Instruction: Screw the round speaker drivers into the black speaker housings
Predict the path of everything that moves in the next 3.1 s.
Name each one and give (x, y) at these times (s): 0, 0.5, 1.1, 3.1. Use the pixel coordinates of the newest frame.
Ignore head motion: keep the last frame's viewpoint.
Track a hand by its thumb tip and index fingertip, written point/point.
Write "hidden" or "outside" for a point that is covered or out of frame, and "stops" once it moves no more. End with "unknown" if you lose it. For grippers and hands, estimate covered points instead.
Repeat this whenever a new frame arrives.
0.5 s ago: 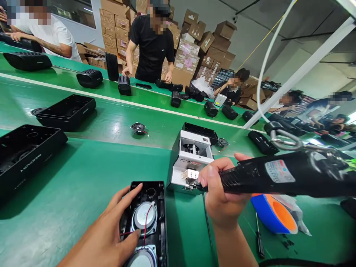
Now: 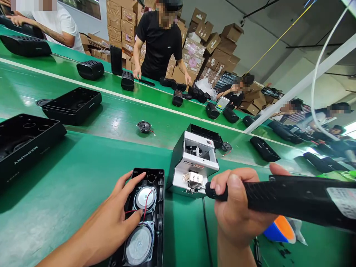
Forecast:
black electric screwdriver: (284, 197) (274, 188) (262, 220) (306, 231)
right hand: (232, 175)/(271, 169) (220, 171)/(253, 162) (223, 197)/(253, 180) (221, 196)/(270, 179)

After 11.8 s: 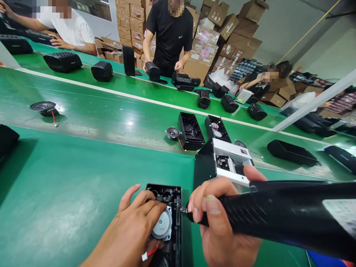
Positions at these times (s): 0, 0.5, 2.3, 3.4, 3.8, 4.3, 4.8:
black electric screwdriver: (278, 214) (258, 199) hidden (219, 193) outside (306, 197) outside
black speaker housing: (164, 226) (164, 228) (163, 230) (162, 239) (162, 229) (162, 242) (163, 246)
left hand: (147, 241)/(169, 216) (147, 242)/(170, 213) (150, 236)/(171, 213) (149, 232)/(165, 218) (151, 227)/(168, 210) (148, 232)/(168, 218) (148, 237)/(167, 224)
right hand: (210, 191)/(249, 166) (194, 188)/(220, 167) unknown

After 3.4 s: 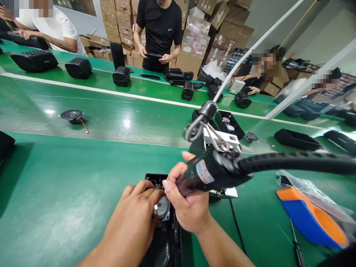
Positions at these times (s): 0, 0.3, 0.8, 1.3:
black electric screwdriver: (205, 174) (355, 224) (274, 167) (237, 228)
black speaker housing: (161, 222) (161, 215) (162, 225) (162, 228)
left hand: (149, 218)/(164, 205) (150, 214)/(165, 198) (148, 218)/(166, 205) (148, 222)/(165, 209)
right hand: (167, 182)/(184, 163) (278, 182)/outside (227, 177)/(250, 158) (200, 210)/(233, 183)

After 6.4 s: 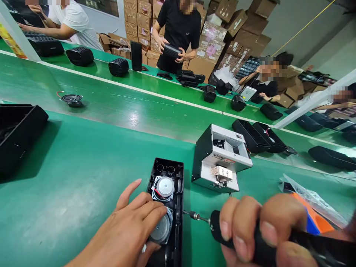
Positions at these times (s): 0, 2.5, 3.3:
black electric screwdriver: (289, 243) (328, 186) (265, 264)
round speaker driver: (160, 226) (163, 219) (165, 221)
left hand: (149, 242)/(172, 221) (150, 231)/(168, 215) (150, 236)/(169, 223)
right hand: (279, 231)/(269, 253) (253, 165)/(308, 155) (218, 243)/(221, 263)

